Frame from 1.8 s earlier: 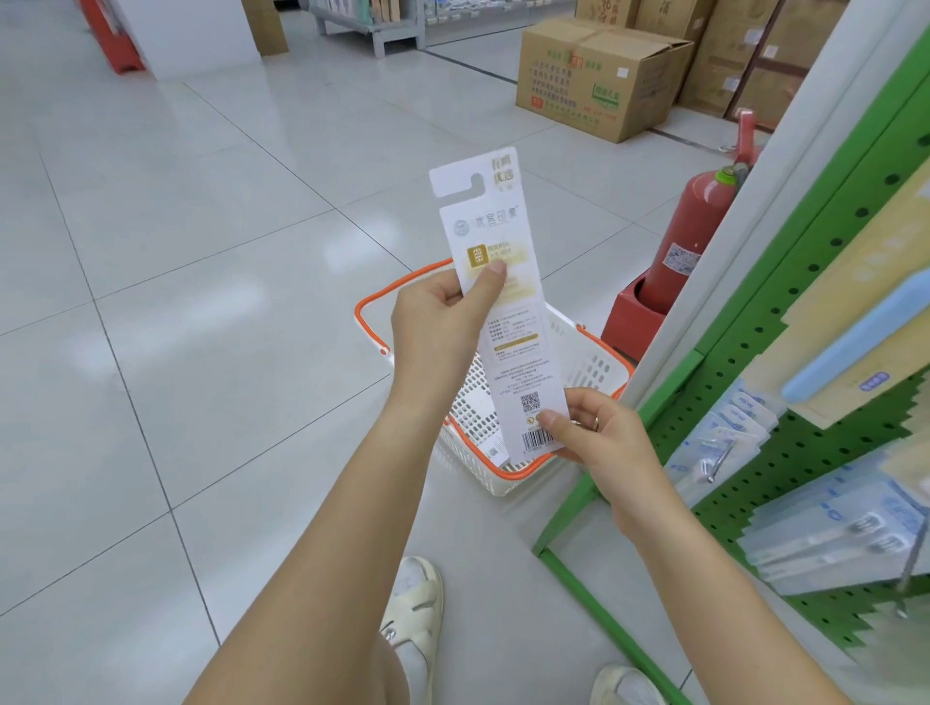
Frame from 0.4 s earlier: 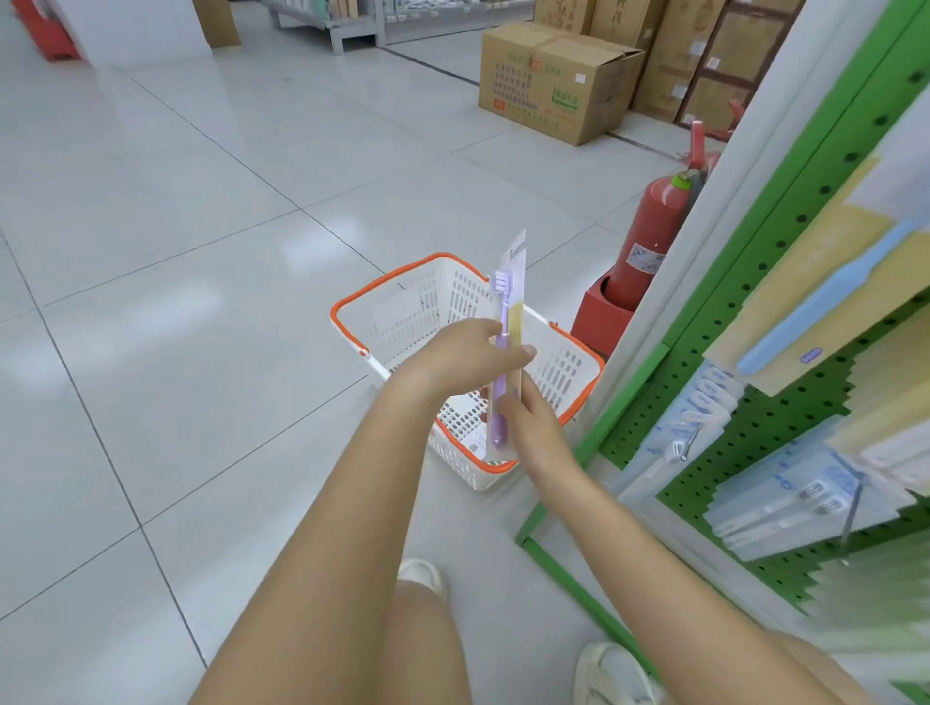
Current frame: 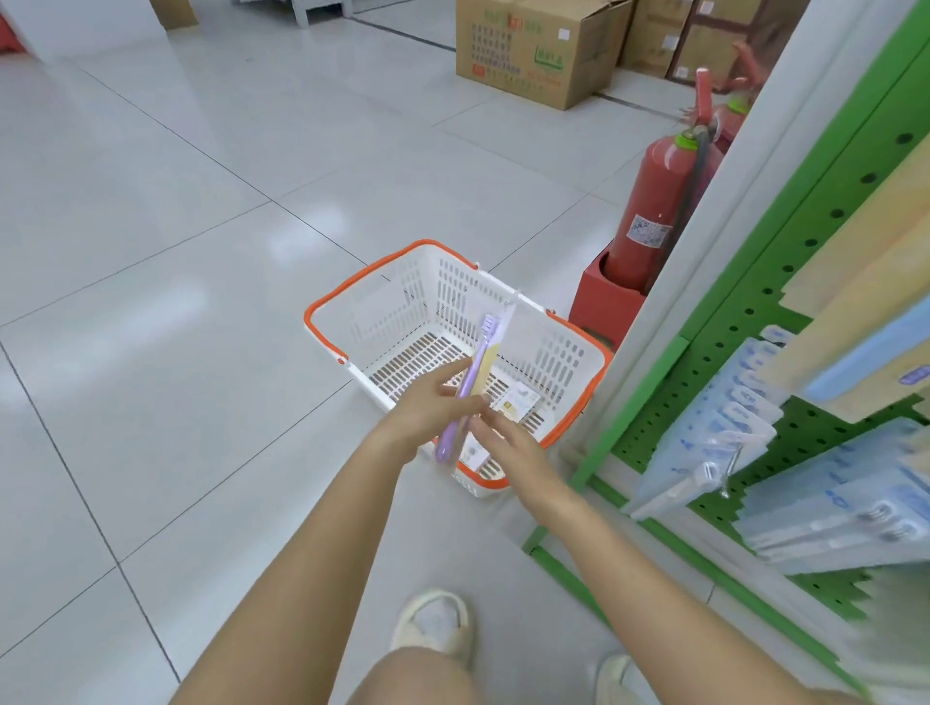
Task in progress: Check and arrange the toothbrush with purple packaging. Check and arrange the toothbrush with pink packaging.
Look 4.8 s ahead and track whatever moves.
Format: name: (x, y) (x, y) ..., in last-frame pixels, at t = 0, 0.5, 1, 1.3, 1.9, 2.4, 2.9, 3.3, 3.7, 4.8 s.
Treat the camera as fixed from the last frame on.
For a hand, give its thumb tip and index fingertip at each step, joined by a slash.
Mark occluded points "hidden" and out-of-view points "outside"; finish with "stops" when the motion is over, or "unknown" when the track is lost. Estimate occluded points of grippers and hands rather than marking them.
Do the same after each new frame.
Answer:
purple toothbrush pack: (474, 385) (499, 412) (519, 462) stops
blue toothbrush pack: (889, 346) (889, 346) (889, 346) (889, 346) outside outside outside outside outside outside
left hand: (490, 400)/(478, 362) (513, 414)/(481, 376) (481, 375)/(482, 360) (601, 296)/(631, 284) outside outside outside outside outside (503, 350)/(516, 356)
right hand: (460, 420)/(455, 406) (496, 476)/(499, 454) (517, 432)/(508, 448) (668, 368)/(631, 342) unknown

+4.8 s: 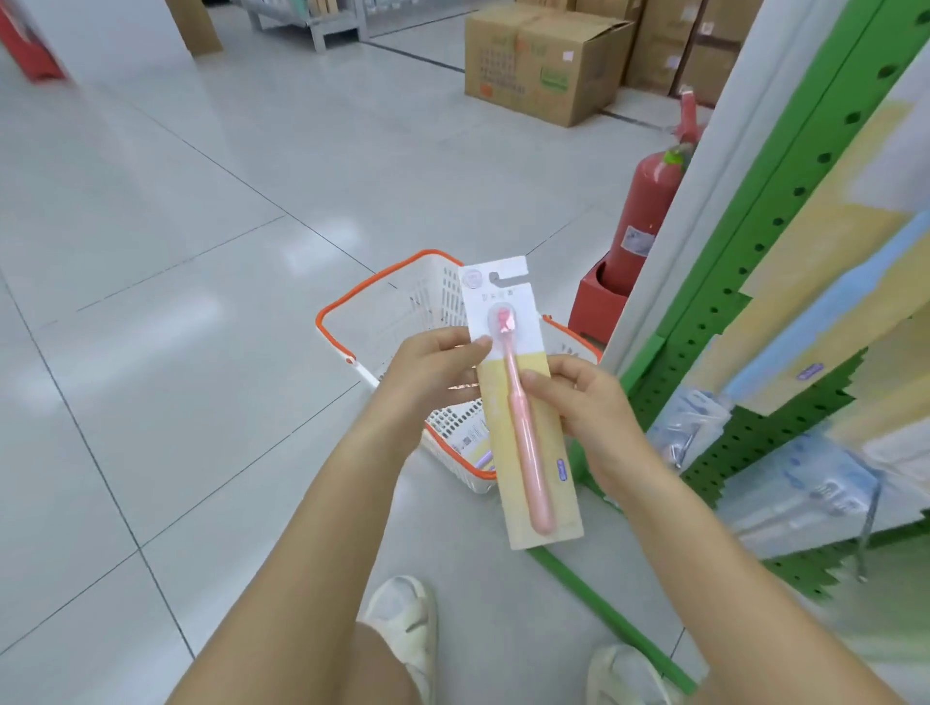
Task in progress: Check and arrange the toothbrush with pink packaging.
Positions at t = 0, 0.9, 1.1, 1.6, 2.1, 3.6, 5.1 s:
pink toothbrush pack: (519, 404) (523, 414) (512, 402) (480, 378) (468, 353) (485, 346) (566, 339)
left hand: (488, 341)/(500, 347) (504, 315)/(503, 321) (485, 305)/(486, 315) (433, 301)/(441, 319) (405, 299)/(416, 314) (479, 317)/(470, 308) (573, 210)/(551, 272)
right hand: (524, 374)/(515, 373) (528, 384)/(511, 375) (514, 400)/(506, 399) (530, 455)/(520, 404) (538, 394)/(543, 345) (519, 419)/(499, 390) (605, 310)/(574, 306)

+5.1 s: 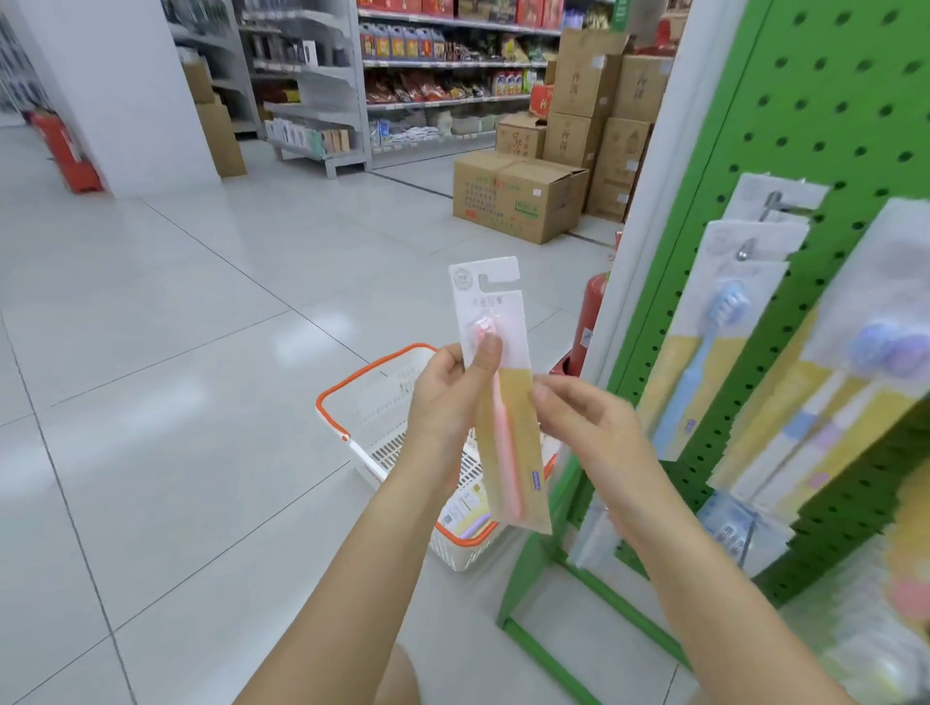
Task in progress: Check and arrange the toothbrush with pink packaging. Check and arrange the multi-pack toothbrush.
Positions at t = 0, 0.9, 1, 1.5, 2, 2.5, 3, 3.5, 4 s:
pink toothbrush pack: (500, 397) (662, 269) (665, 280) (652, 310) (762, 344) (748, 350) (748, 350) hidden hidden
purple toothbrush pack: (704, 332) (704, 332) (704, 332) (704, 332) (710, 331) (717, 330) (613, 275) (512, 340) (490, 474)
blue toothbrush pack: (703, 346) (703, 346) (703, 346) (674, 352) (661, 345) (684, 350) stops
left hand: (506, 328)/(500, 362) (659, 212)/(686, 204) (675, 218)/(698, 212) (705, 262)/(726, 235) (697, 218)/(718, 217) (747, 196)/(738, 200) (633, 160)/(638, 160) (504, 215)/(510, 229) (438, 377)/(448, 385)
right hand: (529, 384)/(512, 382) (921, 167)/(849, 147) (895, 175)/(823, 166) (836, 220)/(782, 222) (824, 225)/(778, 228) (822, 215)/(790, 209) (823, 214)/(774, 216) (701, 295)/(665, 298) (477, 442)/(481, 473)

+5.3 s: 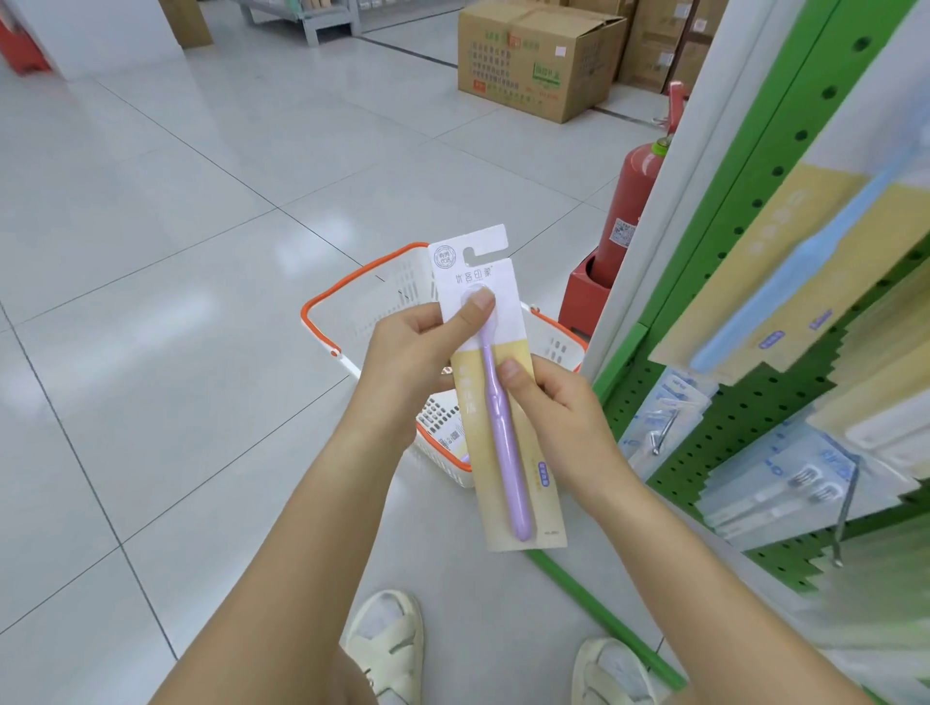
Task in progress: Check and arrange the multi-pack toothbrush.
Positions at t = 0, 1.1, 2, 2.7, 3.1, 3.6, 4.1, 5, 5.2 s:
purple toothbrush pack: (496, 390) (470, 355) (461, 311) (464, 346) (475, 342) (479, 362) (496, 385) hidden hidden
blue toothbrush pack: (821, 240) (821, 240) (821, 240) (821, 240) (821, 240) (821, 240) (821, 240) (797, 195) (786, 202)
left hand: (483, 297)/(494, 325) (449, 316)/(451, 292) (474, 332)/(490, 316) (444, 287)/(437, 292) (419, 266)/(446, 290) (469, 361)/(484, 363) (473, 381)/(488, 380) (824, 197)/outside (907, 188)/outside
right hand: (504, 352)/(492, 393) (487, 454)/(473, 395) (479, 397)/(513, 335) (495, 438)/(488, 407) (500, 427)/(497, 393) (499, 436)/(509, 408) (516, 441)/(511, 428) (727, 405)/(708, 433) (898, 399)/(851, 404)

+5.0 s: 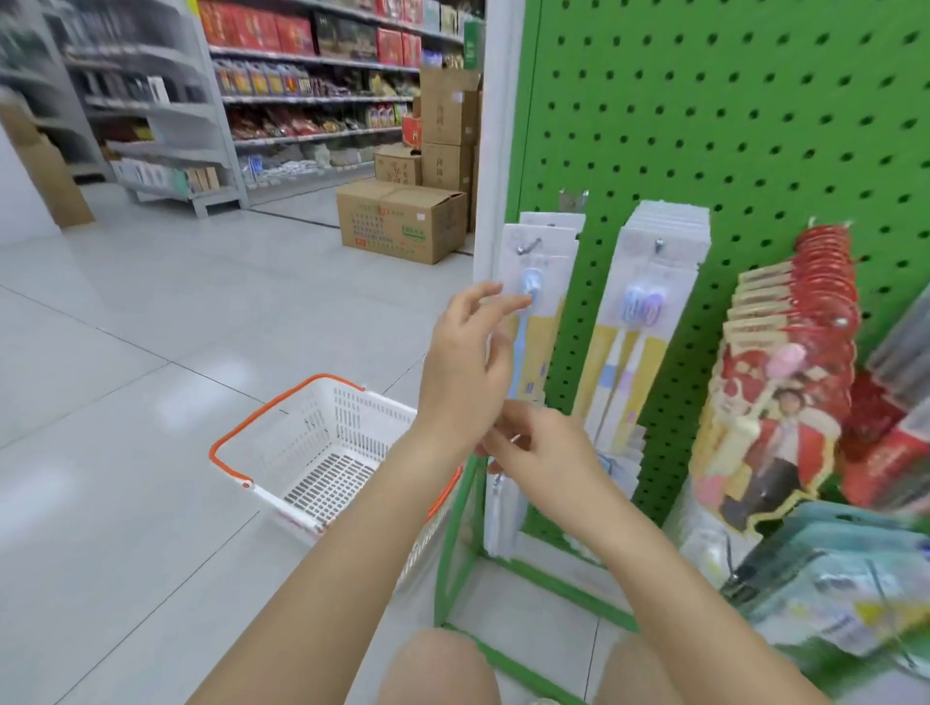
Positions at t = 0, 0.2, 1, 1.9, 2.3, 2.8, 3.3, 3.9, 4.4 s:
blue toothbrush pack: (526, 320) (525, 323) (542, 311) (520, 286) stops
twin toothbrush pack: (628, 349) (628, 349) (628, 349) (646, 354) (633, 386) (649, 372) (622, 628) (594, 639) (596, 621)
left hand: (492, 331)/(524, 300) (522, 323)/(544, 279) (562, 291)/(584, 259) (613, 279)/(626, 272) (605, 277)/(621, 278) (607, 257)/(620, 253) (558, 491)/(569, 490) (564, 572)/(576, 562) (591, 560)/(565, 544)
right hand: (482, 427)/(470, 440) (533, 406)/(518, 412) (640, 366)/(622, 347) (700, 268)/(712, 236) (699, 257)/(709, 230) (729, 233)/(741, 205) (631, 601)/(609, 607) (595, 632)/(585, 616) (602, 640)/(586, 606)

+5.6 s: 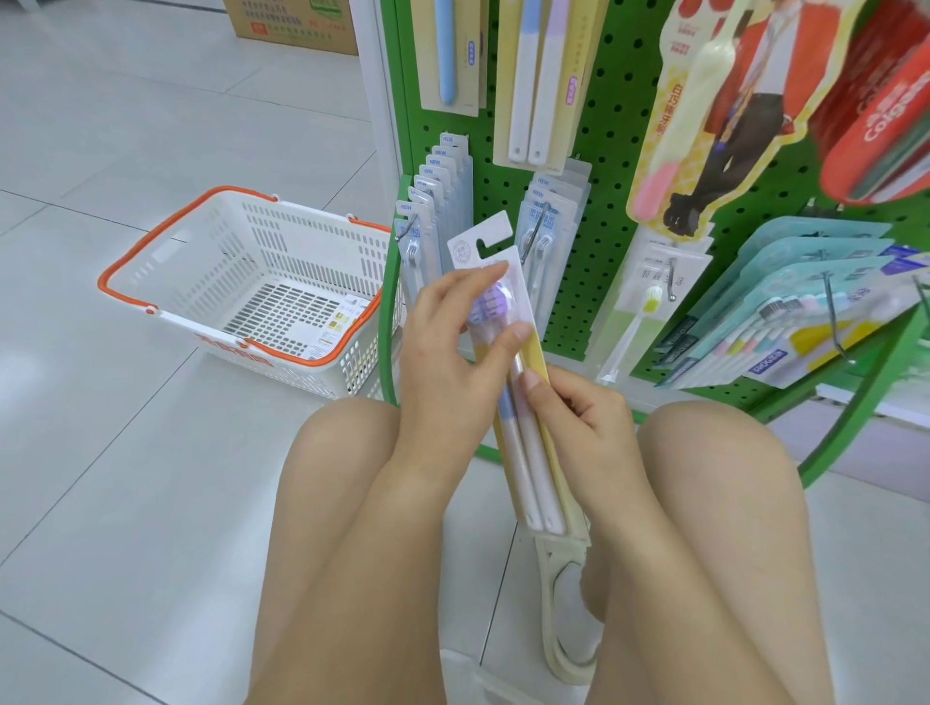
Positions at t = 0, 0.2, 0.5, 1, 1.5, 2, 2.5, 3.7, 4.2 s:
twin toothbrush pack: (516, 381) (518, 384) (509, 372) (532, 358) (486, 341) (512, 339) (510, 352) (613, 8) outside
left hand: (523, 319)/(504, 257) (515, 317)/(499, 270) (503, 309)/(485, 271) (502, 321)/(494, 300) (455, 306)/(456, 302) (492, 311)/(494, 302) (505, 322)/(496, 314) outside outside
right hand: (527, 370)/(539, 422) (528, 371)/(534, 421) (503, 385)/(504, 403) (529, 369)/(523, 334) (504, 398)/(521, 335) (526, 389)/(495, 366) (523, 383)/(499, 373) (663, 46)/(620, 66) outside

